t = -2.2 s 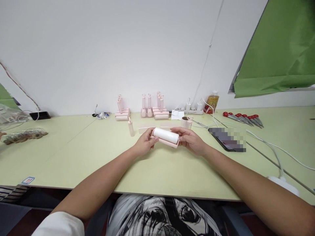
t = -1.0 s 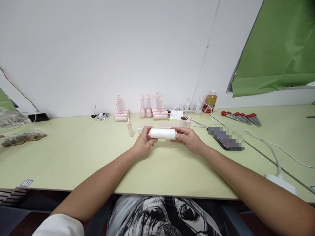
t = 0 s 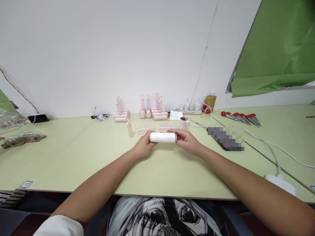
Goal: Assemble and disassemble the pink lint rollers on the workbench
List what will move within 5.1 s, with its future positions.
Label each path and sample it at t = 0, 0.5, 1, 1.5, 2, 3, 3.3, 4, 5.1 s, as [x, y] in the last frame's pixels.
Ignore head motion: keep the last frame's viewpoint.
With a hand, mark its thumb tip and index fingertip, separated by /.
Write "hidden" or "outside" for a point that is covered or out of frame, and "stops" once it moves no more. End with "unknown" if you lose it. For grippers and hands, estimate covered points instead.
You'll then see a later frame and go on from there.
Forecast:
pink roller head with white roll: [163, 137] [166, 143] [167, 146] stops
translucent pink handle with heart loop: [130, 128] [130, 128] [130, 128] [131, 126] [132, 124] [152, 147] [158, 143] [162, 141] [163, 147]
left hand: [156, 143]/[157, 136] [159, 139]/[158, 136] [156, 136]/[157, 134] [134, 123]/[132, 117] [135, 123]/[135, 121] [153, 124]/[151, 130] [155, 127]/[156, 134] [162, 137]/[161, 139] [163, 147]/[154, 153]
right hand: [176, 142]/[166, 133] [170, 147]/[164, 134] [169, 147]/[166, 130] [169, 147]/[165, 131] [170, 145]/[167, 132] [164, 153]/[152, 148] [162, 155]/[155, 150] [164, 147]/[161, 144] [166, 152]/[163, 146]

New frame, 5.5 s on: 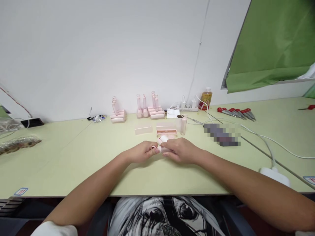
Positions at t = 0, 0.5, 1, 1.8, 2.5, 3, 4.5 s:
pink roller head with white roll: [165, 142] [165, 142] [165, 142] [165, 142] [171, 141] [171, 133] [169, 141]
translucent pink handle with heart loop: [161, 149] [162, 148] [161, 144] [161, 145] [158, 139] [158, 137] [159, 144]
left hand: [161, 150]/[152, 154] [161, 149]/[153, 154] [158, 144]/[153, 148] [162, 151]/[158, 149] [157, 142]/[155, 145] [157, 141]/[157, 143] [160, 148]/[158, 149]
right hand: [164, 154]/[161, 148] [165, 153]/[161, 147] [164, 146]/[162, 147] [165, 137]/[162, 140] [171, 138]/[166, 130] [174, 129]/[165, 124] [166, 140]/[163, 132]

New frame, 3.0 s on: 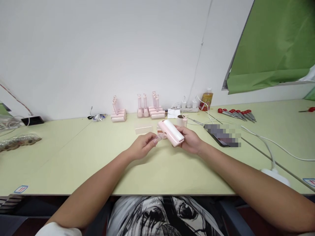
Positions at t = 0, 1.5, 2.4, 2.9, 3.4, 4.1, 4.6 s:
pink roller head with white roll: [171, 132] [169, 141] [172, 149] [141, 115] [146, 120] [154, 127] [159, 132]
translucent pink handle with heart loop: [158, 137] [159, 144] [161, 146] [136, 127] [141, 130] [147, 135] [150, 138]
clear pink roller cover: [144, 130] [144, 130] [144, 130] [144, 130] [151, 138] [160, 148] [171, 123]
left hand: [157, 140]/[157, 142] [160, 148]/[158, 148] [163, 153]/[163, 152] [145, 127]/[140, 131] unknown
right hand: [174, 129]/[166, 124] [167, 140]/[163, 132] [174, 127]/[166, 124] [177, 123]/[167, 124] [167, 133]/[161, 134] [164, 155]/[158, 141] [175, 125]/[173, 121]

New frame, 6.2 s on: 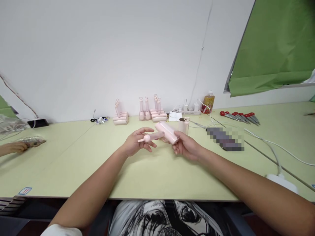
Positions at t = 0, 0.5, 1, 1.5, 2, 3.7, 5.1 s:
pink roller head with white roll: [167, 133] [163, 141] [128, 131] [110, 133] [107, 126] [120, 121] [120, 121]
translucent pink handle with heart loop: [151, 138] [143, 129] [119, 119] [100, 122] [102, 114] [111, 108] [111, 108]
clear pink roller cover: [169, 132] [165, 142] [129, 133] [112, 135] [108, 128] [120, 122] [120, 122]
left hand: [152, 136]/[154, 133] [154, 136]/[151, 136] [126, 127]/[123, 128] [107, 129]/[106, 125] [107, 123]/[105, 120] unknown
right hand: [172, 133]/[167, 133] [167, 140]/[160, 150] [163, 152]/[158, 148] [162, 153]/[158, 151] [162, 156]/[158, 154] [163, 158]/[159, 157] [187, 125]/[186, 123]

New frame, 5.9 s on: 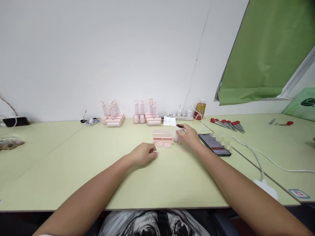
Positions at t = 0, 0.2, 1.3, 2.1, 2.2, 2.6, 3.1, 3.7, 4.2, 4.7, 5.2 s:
white adhesive roll with cardboard core: [178, 133] [178, 133] [146, 133] [151, 146] [151, 146] [156, 151] [158, 150] [147, 139] [142, 142] [144, 133] [147, 134]
round pink end cap: [167, 144] [167, 144] hidden [166, 151] [166, 150] [165, 145] [162, 148] [151, 138] [142, 130] [134, 128] [136, 132]
round pink end cap: [160, 144] [160, 144] [160, 144] [160, 144] [160, 144] [160, 144] [160, 144] [160, 144] [159, 145] [160, 148] [162, 152]
left hand: [158, 155]/[154, 156] [158, 155]/[154, 157] [148, 134]/[141, 130] [158, 153]/[157, 147] [157, 153]/[156, 147] [160, 158]/[160, 150] [162, 154]/[159, 147] [153, 139]/[150, 128] [147, 133]/[145, 130] [139, 125]/[141, 127] [146, 132]/[142, 130]
right hand: [178, 131]/[177, 126] [178, 131]/[176, 127] [165, 145]/[165, 146] [165, 153]/[168, 152] [165, 151]/[168, 150] [161, 144]/[163, 145] [159, 151]/[156, 140] [163, 145]/[161, 134] [162, 152]/[157, 149] [166, 153]/[164, 152] [164, 154]/[162, 151]

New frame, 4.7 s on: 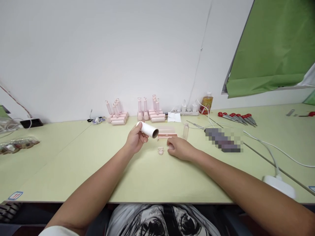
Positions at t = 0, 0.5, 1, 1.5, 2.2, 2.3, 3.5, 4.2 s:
white adhesive roll with cardboard core: [148, 130] [151, 131] [152, 133] [162, 141] [166, 145] [166, 143] [154, 135] [146, 134]
round pink end cap: [138, 125] [140, 129] [141, 130] [151, 139] [155, 145] [154, 143] hidden hidden
round pink end cap: [165, 145] [167, 149] [172, 147] [176, 143] [178, 146] [177, 143] [157, 129] [146, 125]
left hand: [142, 122]/[145, 124] [149, 128]/[146, 126] [152, 131]/[146, 128] [163, 144]/[158, 137] [166, 150]/[166, 141] [165, 149]/[166, 139] [159, 139]/[157, 125] [150, 130]/[146, 124]
right hand: [171, 149]/[169, 148] [169, 150]/[167, 147] [171, 150]/[172, 149] [174, 130]/[164, 137] [177, 127]/[163, 134] [179, 125]/[165, 131] [178, 137]/[174, 132] [178, 140]/[177, 141]

